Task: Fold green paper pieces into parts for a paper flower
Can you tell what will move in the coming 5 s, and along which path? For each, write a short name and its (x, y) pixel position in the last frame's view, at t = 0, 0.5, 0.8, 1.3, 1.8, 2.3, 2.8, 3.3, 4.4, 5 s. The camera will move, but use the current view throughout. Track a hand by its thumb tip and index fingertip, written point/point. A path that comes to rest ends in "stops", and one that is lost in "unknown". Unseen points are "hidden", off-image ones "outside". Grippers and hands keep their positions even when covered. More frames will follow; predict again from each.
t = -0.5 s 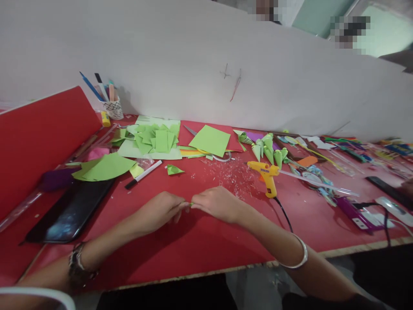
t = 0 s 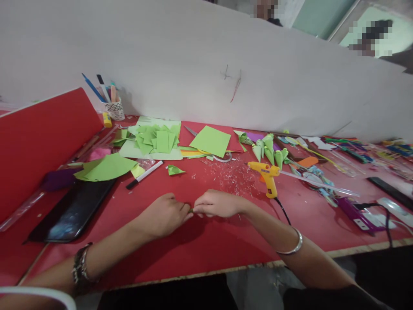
curled green paper piece: (191, 204) (190, 203) (191, 206) (191, 205) (187, 199) (181, 188) (162, 176) (178, 189) (192, 193) (187, 190)
thin wooden stick: hidden hidden hidden hidden hidden (205, 185) (212, 172) (216, 166) stops
left hand: (191, 212)/(183, 217) (188, 201)/(180, 219) (190, 207)/(179, 210) (190, 207)/(180, 208) (176, 195)/(175, 201) (174, 186)/(167, 192) (159, 180)/(152, 183) (178, 195)/(177, 198) (187, 195)/(188, 201) (181, 191)/(180, 198)
right hand: (195, 211)/(203, 221) (194, 204)/(200, 204) (194, 207)/(202, 210) (194, 206)/(204, 217) (193, 201)/(196, 208) (221, 186)/(226, 196) (230, 174)/(236, 184) (192, 190)/(188, 174) (195, 190)/(193, 180) (191, 197)/(187, 200)

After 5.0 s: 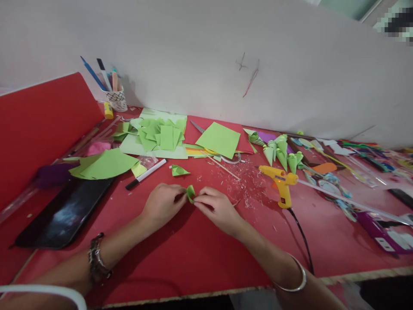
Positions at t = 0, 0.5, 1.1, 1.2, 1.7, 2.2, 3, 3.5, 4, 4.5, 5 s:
curled green paper piece: (191, 194) (197, 198) (196, 194) (196, 193) (193, 189) (194, 190) (192, 195) (193, 196) (194, 200) (192, 200) (188, 202)
left hand: (185, 194)/(183, 202) (191, 194)/(192, 200) (190, 195)/(193, 196) (190, 195)/(193, 196) (189, 191)/(192, 197) (190, 197)/(183, 207) (182, 191)/(167, 208) (181, 197)/(183, 199) (183, 201)/(173, 207) (181, 205)/(190, 187) (186, 211)/(195, 196)
right hand: (196, 204)/(191, 206) (194, 208)/(196, 212) (196, 205)/(194, 208) (197, 204)/(194, 208) (203, 199)/(201, 210) (206, 191)/(205, 201) (203, 200)/(204, 205) (201, 204)/(199, 205) (198, 209)/(199, 204) (197, 211)/(199, 194) (197, 211)/(193, 203)

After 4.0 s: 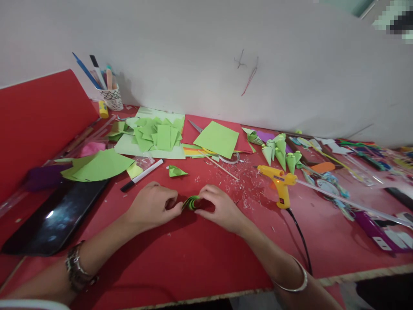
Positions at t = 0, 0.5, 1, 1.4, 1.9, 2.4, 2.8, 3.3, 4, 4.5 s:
curled green paper piece: (176, 171) (176, 171) (176, 171) (176, 171) (176, 171) (180, 171) (197, 194) (194, 199) (195, 199) (196, 196)
left hand: (181, 203)/(170, 209) (179, 208)/(188, 188) (183, 213)/(192, 198) (186, 209)/(188, 201) (171, 176)/(173, 164) (183, 174)/(183, 168) (196, 198)/(201, 191) (191, 192)/(190, 194) stops
right hand: (196, 211)/(197, 206) (195, 213)/(197, 196) (194, 213)/(191, 205) (194, 212)/(191, 205) (198, 204)/(198, 199) (204, 195)/(202, 188) (202, 201)/(200, 187) (203, 202)/(198, 189) (198, 206)/(200, 194) (198, 211)/(199, 180)

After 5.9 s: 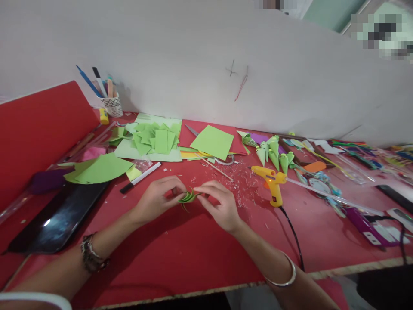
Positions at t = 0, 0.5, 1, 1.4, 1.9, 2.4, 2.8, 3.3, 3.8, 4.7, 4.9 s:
curled green paper piece: (184, 205) (184, 205) (184, 205) (184, 205) (184, 205) (182, 197) (183, 196) (187, 198) (187, 199) (185, 196) (184, 194)
curled green paper piece: (188, 197) (191, 194) (191, 191) (191, 190) (198, 182) (195, 188) (189, 192) stops
left hand: (186, 194)/(185, 197) (184, 194)/(184, 197) (184, 194)/(184, 196) (183, 190)/(182, 193) (173, 177)/(173, 180) (184, 199)/(193, 198) (182, 189)/(182, 191) (186, 195)/(186, 194) (186, 196)/(186, 195) (188, 198)/(189, 196) (185, 196)/(185, 196)
right hand: (200, 197)/(193, 192) (195, 203)/(193, 185) (196, 199)/(194, 187) (197, 199)/(199, 199) (204, 190)/(204, 194) (200, 193)/(197, 194) (195, 200)/(191, 201) (194, 200)/(192, 202) (194, 202)/(194, 205) (195, 203)/(194, 204) (197, 199)/(197, 201)

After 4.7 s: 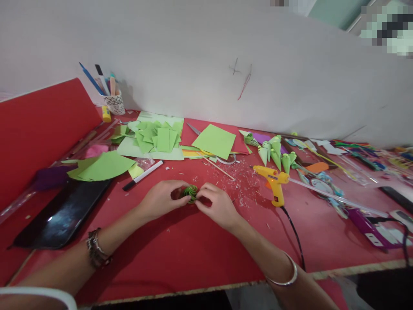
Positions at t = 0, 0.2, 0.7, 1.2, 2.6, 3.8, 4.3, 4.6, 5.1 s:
curled green paper piece: (188, 195) (187, 192) (182, 199) (180, 204) (181, 188) (182, 196) stops
curled green paper piece: (193, 191) (194, 190) (205, 179) (202, 180) (193, 180) stops
yellow hot glue gun: (274, 180) (274, 180) (274, 180) (274, 180) (274, 180) (231, 189) (226, 187) stops
left hand: (190, 197)/(190, 194) (187, 194)/(187, 194) (185, 202)/(189, 197) (185, 213)/(186, 206) (190, 194)/(191, 197) (192, 201)/(185, 217) (192, 202)/(184, 218) stops
right hand: (197, 201)/(196, 203) (199, 198)/(199, 200) (210, 185)/(209, 186) (207, 188)/(206, 188) (272, 197)/(281, 195) (223, 199)/(233, 205) (226, 199)/(231, 201) stops

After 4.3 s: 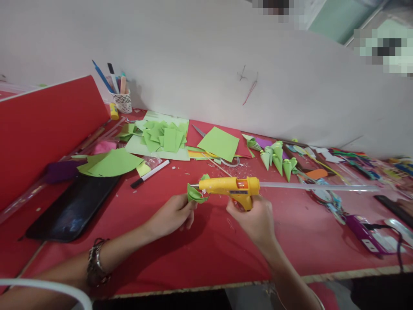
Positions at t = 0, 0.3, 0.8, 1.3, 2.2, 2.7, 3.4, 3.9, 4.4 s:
yellow hot glue gun: (234, 188) (234, 187) (233, 187) (233, 187) (233, 187) (234, 187) (235, 187) (268, 183) (279, 186)
left hand: (200, 201)/(192, 217) (200, 201)/(191, 219) (200, 200)/(191, 219) (199, 199)/(191, 214) (197, 196)/(190, 211) (196, 195)/(190, 209) (196, 195)/(188, 211) (194, 195)/(188, 213) (191, 198)/(185, 215)
right hand: (233, 199)/(237, 202) (234, 200)/(238, 204) (235, 199)/(237, 204) (237, 199)/(238, 203) (237, 200)/(239, 199) (239, 201)/(241, 201) (241, 201)/(241, 200) (264, 193)/(267, 195) (275, 197)/(280, 201)

